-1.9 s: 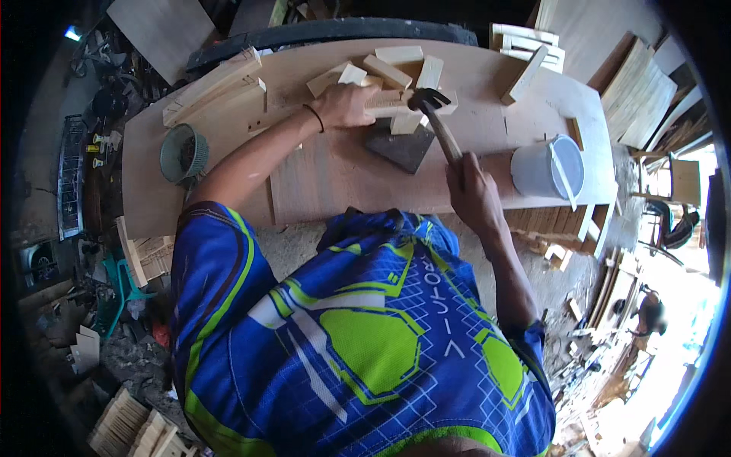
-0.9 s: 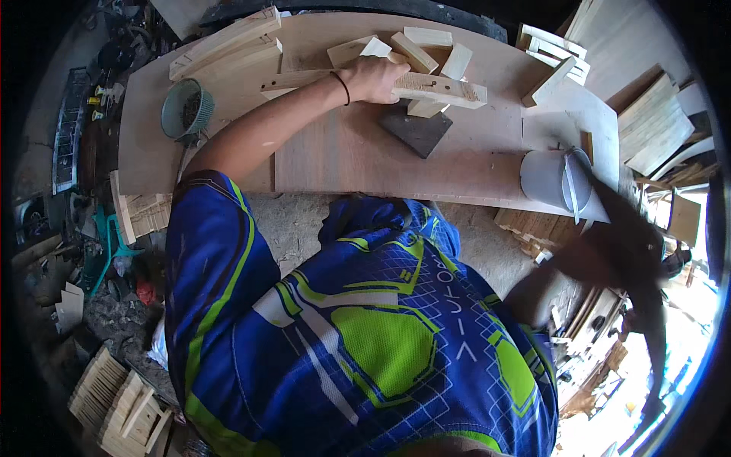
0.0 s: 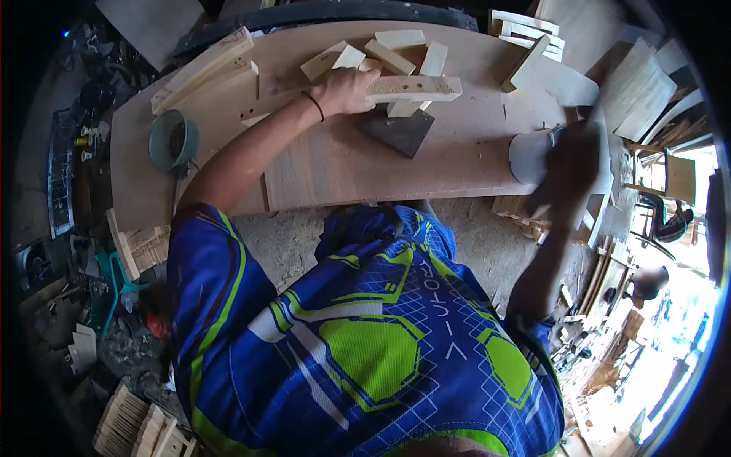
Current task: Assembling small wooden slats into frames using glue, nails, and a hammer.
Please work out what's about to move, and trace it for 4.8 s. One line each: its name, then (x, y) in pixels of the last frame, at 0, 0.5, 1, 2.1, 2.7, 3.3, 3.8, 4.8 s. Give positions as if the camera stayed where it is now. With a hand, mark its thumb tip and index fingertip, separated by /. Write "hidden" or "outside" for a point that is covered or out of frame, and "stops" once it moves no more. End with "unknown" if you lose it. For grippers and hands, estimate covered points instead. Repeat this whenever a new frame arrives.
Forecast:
claw hammer with wooden handle: (597, 114) (470, 127) (445, 122) (451, 194) (464, 149) (472, 139) (472, 139) (530, 196)
wooden frame with two cross blocks: (354, 91) (345, 93) (343, 91) (359, 94) (401, 135) (408, 154) (396, 158) (400, 149)
thin metal nail punch: hidden hidden hidden hidden hidden (484, 122) (433, 139) (439, 143)
left hand: (374, 105)/(377, 76) (371, 99)/(367, 79) (368, 99)/(365, 76) (366, 91)/(374, 96) (400, 151)/(389, 128) (436, 149)/(428, 130) (422, 149)/(426, 144) (426, 136)/(425, 133)
right hand: (558, 147)/(568, 139) (463, 159)/(475, 162) (442, 153)/(454, 152) (468, 177)/(439, 181) (463, 163)/(466, 152) (492, 121)/(489, 117) (459, 135)/(452, 129) (502, 220)/(503, 215)

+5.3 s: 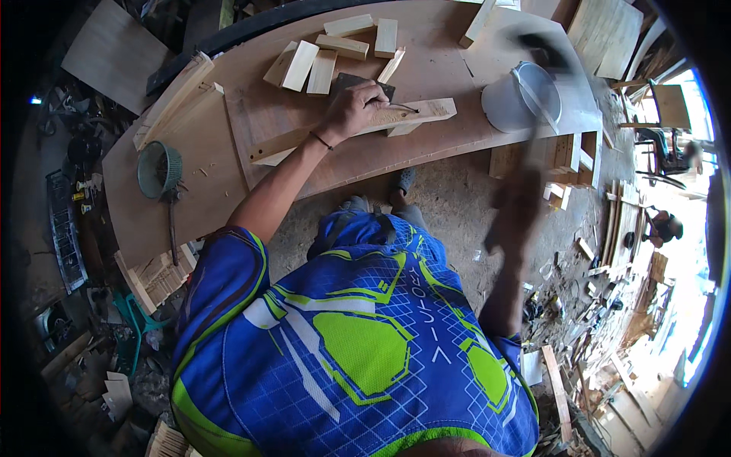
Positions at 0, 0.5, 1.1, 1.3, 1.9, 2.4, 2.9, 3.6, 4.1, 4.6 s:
claw hammer with wooden handle: (533, 137) (425, 178) (665, 246) (643, 344) (469, 192) (486, 191) (463, 148) (461, 151) (458, 160) (608, 368)
wooden frame with two cross blocks: (356, 122) (358, 121) (354, 123) (353, 123) (359, 139) (307, 80) (348, 111) (347, 117) (349, 114) (343, 115)
left hand: (384, 102)/(383, 101) (383, 99)/(382, 98) (369, 108)/(367, 106) (372, 111)/(371, 108) (370, 111)/(370, 118) (277, 65)/(296, 54) (310, 114)/(319, 98) (393, 108)/(395, 105) (403, 100)/(402, 99) (406, 100)/(405, 97)
right hand: (535, 189)/(531, 179) (427, 206)/(435, 208) (607, 232)/(596, 209) (542, 236)/(546, 222) (457, 212)/(457, 221) (474, 206)/(473, 215) (457, 178)/(467, 182) (451, 182)/(456, 191) (452, 187)/(459, 192) (508, 232)/(508, 225)

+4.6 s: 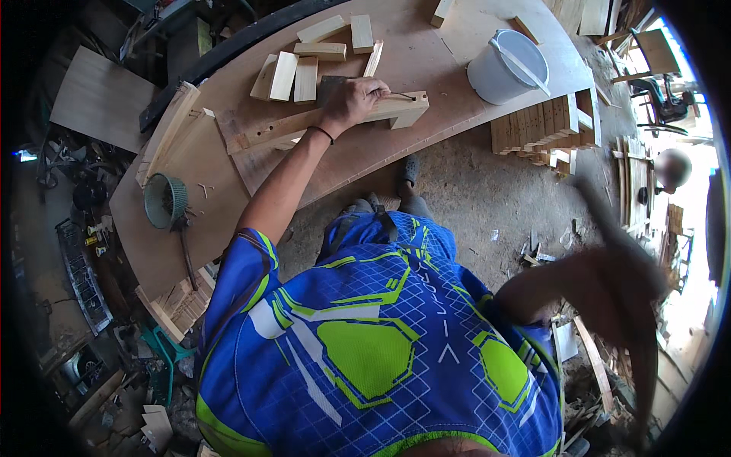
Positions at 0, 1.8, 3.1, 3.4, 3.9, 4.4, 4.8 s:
claw hammer with wooden handle: (640, 326) (495, 181) (422, 86) (426, 90) (432, 97) stops
wooden frame with two cross blocks: (331, 118) (325, 118) (316, 96) (276, 124) (348, 93) (348, 98) (345, 103)
flat glue spreader stick: (521, 66) (521, 66) (521, 66) (521, 66) (521, 66) (508, 55) (425, 32)
thin metal nail punch: (396, 95) (394, 92) (435, 72) stops
left hand: (390, 91)/(388, 88) (393, 90)/(391, 88) (323, 101)/(292, 98) (208, 142)/(206, 112) (259, 143)/(272, 127) (256, 142)/(268, 133) (295, 145)/(275, 144)
right hand: (516, 203)/(515, 196) (456, 163)/(462, 165) (434, 99)/(437, 89) (411, 54)/(384, 58) (413, 22)/(408, 27) (519, 67)/(520, 66) (440, 54)/(435, 41)

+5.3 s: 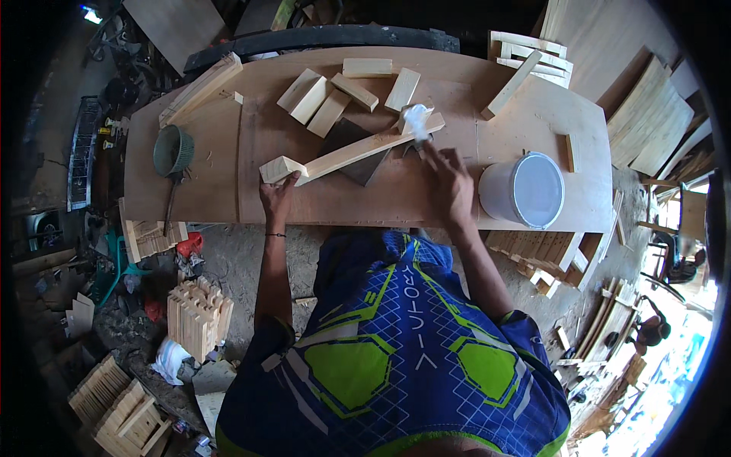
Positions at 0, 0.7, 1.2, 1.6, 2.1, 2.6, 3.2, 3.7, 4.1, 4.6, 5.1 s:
wooden frame with two cross blocks: (352, 152) (363, 148) (356, 147) (362, 148) (343, 151) (343, 151) (343, 151) (343, 151) (343, 151) (343, 151) (374, 130)
curved wooden slat with protruding nails: (208, 111) (208, 111) (208, 111) (208, 111) (208, 111) (208, 111) (190, 119) (155, 62) (175, 62) (465, 67) (354, 61)
flat glue spreader stick: (426, 142) (306, 160) (297, 181) (370, 146) (547, 199) (530, 196) (490, 166) (496, 181) (501, 192) stops
left hand: (296, 172)/(284, 165) (309, 172)/(300, 161) (310, 178)/(299, 168) (311, 179)/(303, 168) (303, 193)/(288, 169) (268, 216)/(259, 199) (215, 115)/(206, 104) (168, 60)/(157, 55) unknown
right hand: (429, 166)/(425, 144) (323, 187)/(313, 167) (304, 207)/(297, 195) (368, 169)/(366, 151) (543, 211)/(546, 207) (545, 189)/(548, 184) (451, 128)/(450, 148) (405, 42)/(404, 51) (169, 15)/outside outside (380, 72)/(332, 34)

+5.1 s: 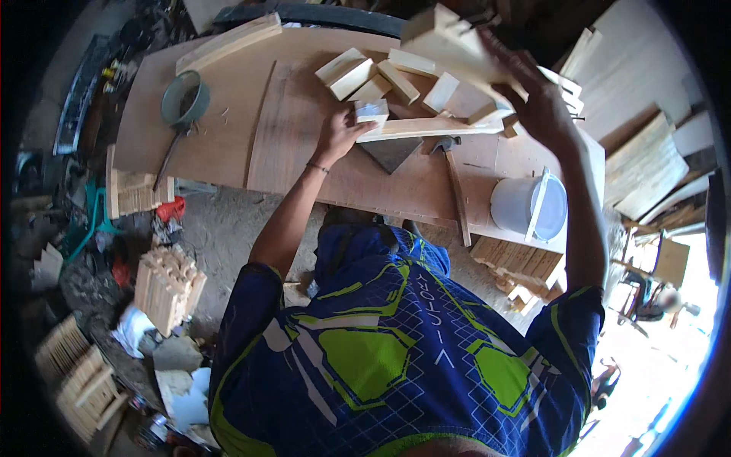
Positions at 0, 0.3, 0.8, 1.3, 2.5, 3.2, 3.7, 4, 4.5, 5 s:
claw hammer with wooden handle: (457, 191) (457, 191) (457, 191) (457, 191) (466, 188) (429, 127) (436, 123) hidden (708, 195) (395, 181)
curved wooden slat with protruding nails: (497, 71) (445, 101) (435, 101) (440, 101) (435, 101) (434, 97) (436, 102) (431, 97) (440, 98) (448, 98)
left hand: (371, 124)/(364, 113) (379, 124)/(372, 112) (379, 124)/(372, 109) (381, 124)/(369, 108) (372, 115)/(365, 99) (369, 116)/(363, 100) (373, 114)/(365, 98) stops
right hand: (499, 85)/(490, 42) (448, 110)/(418, 84) (436, 108)/(405, 86) (437, 110)/(407, 87) (460, 194)/(470, 183) (437, 161)/(445, 151) (445, 149)/(449, 145) (589, 197)/(590, 183) (592, 192)/(596, 168) (402, 203)/(411, 193)

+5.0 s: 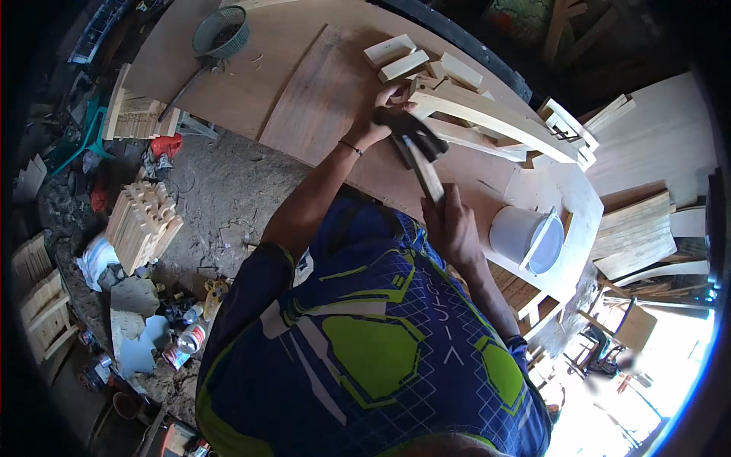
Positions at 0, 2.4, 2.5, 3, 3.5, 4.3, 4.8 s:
claw hammer with wooden handle: (427, 177) (508, 197) (468, 186) (480, 183) (480, 183) (480, 183) (456, 180)
curved wooden slat with protruding nails: (497, 117) (498, 113) (493, 107) (487, 108) (462, 90) (493, 119) (487, 132)
left hand: (417, 106)/(414, 84) (414, 106)/(409, 86) (411, 107)/(405, 87) (403, 109)/(397, 90) (325, 68)/(326, 57) (411, 124)/(418, 82) (407, 118)/(408, 84)
right hand: (428, 200)/(439, 193) (479, 199)/(491, 192) (448, 194)/(458, 193) (486, 171)/(503, 173) (469, 72)/(474, 64) (493, 120)/(504, 103) (445, 175)/(468, 174)

